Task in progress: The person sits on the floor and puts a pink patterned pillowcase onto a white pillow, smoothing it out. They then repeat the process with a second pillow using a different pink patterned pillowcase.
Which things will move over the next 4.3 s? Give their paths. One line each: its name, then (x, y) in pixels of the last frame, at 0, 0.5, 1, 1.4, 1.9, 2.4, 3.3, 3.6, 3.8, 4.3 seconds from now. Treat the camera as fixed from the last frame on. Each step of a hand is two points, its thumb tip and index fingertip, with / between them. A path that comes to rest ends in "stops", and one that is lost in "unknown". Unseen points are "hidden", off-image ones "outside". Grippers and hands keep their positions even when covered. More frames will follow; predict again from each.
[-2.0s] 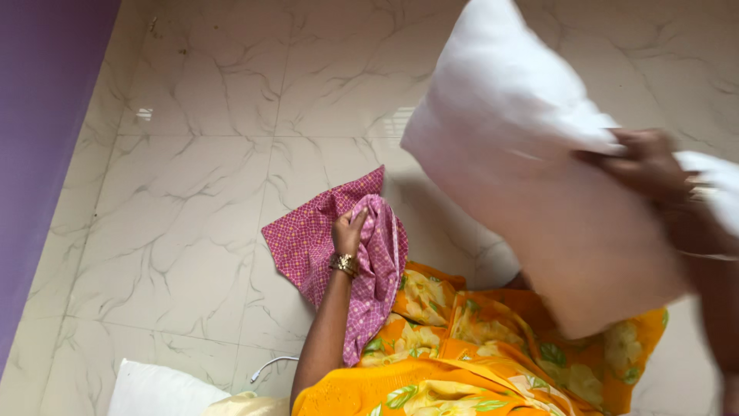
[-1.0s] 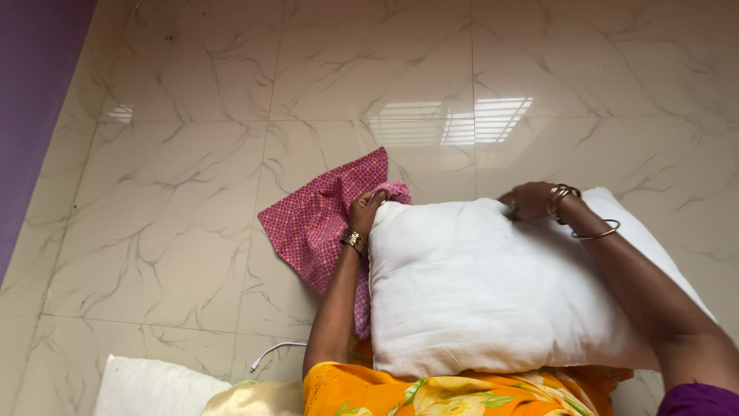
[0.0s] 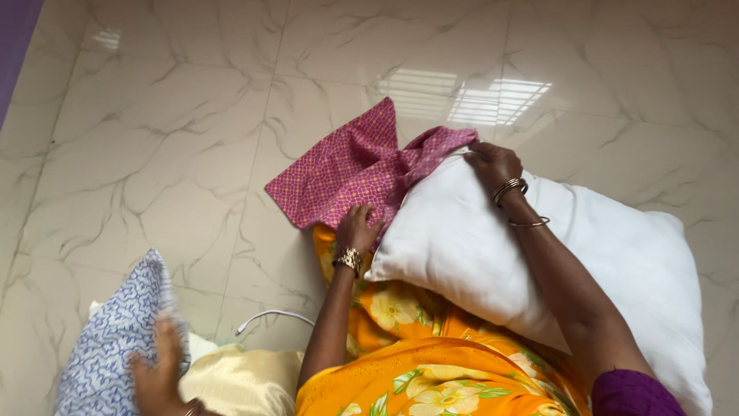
white pillow: (548, 260) (548, 256) (544, 235) (545, 234) (562, 240) (562, 238) (562, 242) (553, 239) (551, 233) (553, 209)
pink patterned pillowcase: (352, 176) (349, 175) (347, 174) (361, 188) (365, 184) (365, 173) (370, 175) (381, 167) (397, 159) (391, 162)
left hand: (385, 219)/(375, 207) (392, 255)/(383, 231) (394, 238)/(390, 229) (441, 255)/(439, 252) (444, 240)/(429, 237) (435, 154)/(418, 143) (481, 153)/(479, 159) (440, 182)/(425, 176) (419, 240)/(399, 227) (432, 235)/(431, 232)
right hand: (465, 158)/(471, 150) (464, 154)/(467, 147) (418, 233)/(404, 217) (408, 230)/(397, 222) (473, 159)/(482, 138) (476, 161)/(486, 166) (449, 190)/(452, 188) (488, 150)/(488, 148) (501, 140)/(507, 129) (469, 216)/(466, 205)

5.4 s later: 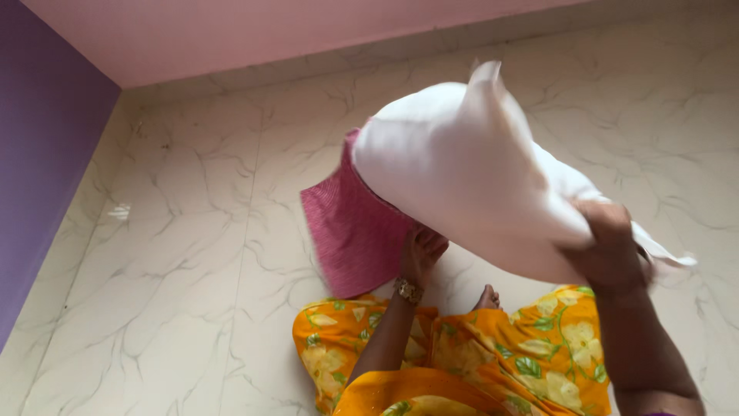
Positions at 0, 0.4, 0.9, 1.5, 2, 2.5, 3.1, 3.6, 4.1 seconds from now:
white pillow: (468, 179) (443, 258) (441, 260) (450, 270) (458, 265) (464, 267) (455, 256) (437, 249) (444, 243)
pink patterned pillowcase: (352, 231) (382, 149) (364, 161) (365, 187) (367, 185) (394, 187) (397, 174) (378, 179) (377, 178)
left hand: (431, 236)/(424, 233) (375, 269)/(379, 269) (343, 232)/(329, 222) (381, 278)/(381, 275) (409, 203)/(398, 200) (453, 223)/(444, 219) (402, 235)/(400, 225) (357, 251)/(350, 242) (364, 259)/(365, 257)
right hand: (546, 228)/(552, 216) (505, 345)/(488, 330) (395, 267)/(396, 238) (396, 271)/(399, 243) (395, 277)/(396, 249) (401, 265)/(403, 253) (392, 262)/(392, 241) (380, 277)/(381, 246) (396, 246)/(389, 238)

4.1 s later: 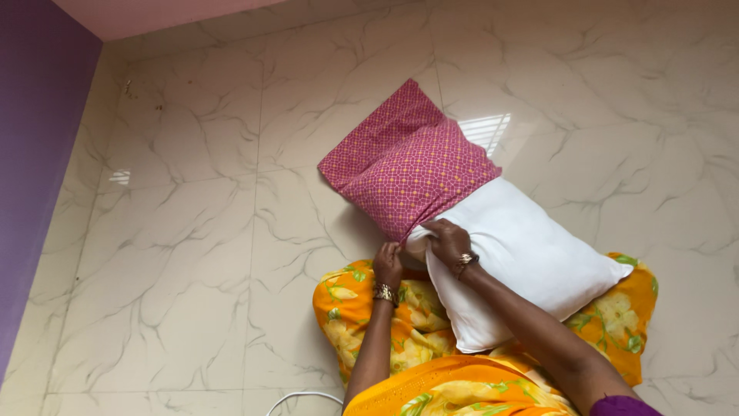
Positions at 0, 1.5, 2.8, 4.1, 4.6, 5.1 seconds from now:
white pillow: (485, 231) (477, 230) (446, 240) (455, 246) (460, 231) (442, 254)
pink patterned pillowcase: (410, 162) (366, 193) (360, 208) (406, 196) (399, 190) (374, 250)
left hand: (398, 248)/(399, 245) (412, 274)/(412, 266) (413, 268)/(402, 260) (405, 266)/(399, 258) (415, 270)/(412, 271) (476, 314)/(470, 316)
right hand: (432, 234)/(425, 226) (468, 269)/(457, 250) (427, 244)/(416, 239) (492, 210)/(492, 206) (446, 272)/(444, 243) (434, 269)/(432, 260)

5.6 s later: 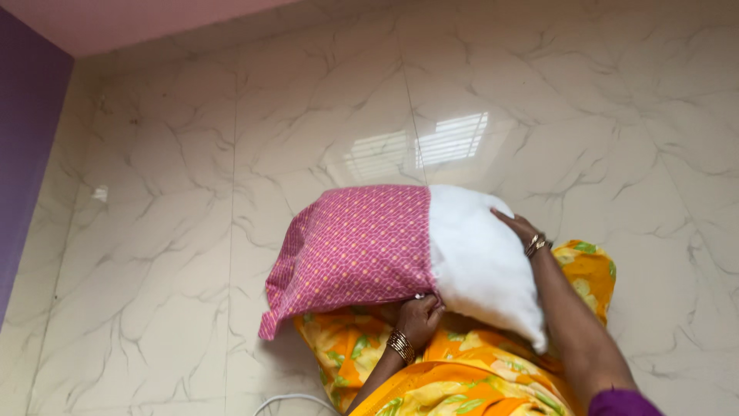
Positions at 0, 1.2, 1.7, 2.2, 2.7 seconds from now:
white pillow: (427, 248) (434, 239) (438, 260) (425, 249) (426, 251)
pink patterned pillowcase: (356, 248) (413, 181) (431, 163) (407, 190) (407, 201)
left hand: (439, 304)/(432, 306) (372, 277)/(372, 266) (374, 284)/(375, 266) (367, 268)/(352, 249) (367, 300)/(367, 294)
right hand: (493, 206)/(493, 205) (486, 232)/(482, 223) (422, 227)/(421, 225) (411, 303)/(401, 283) (411, 286)/(409, 266)

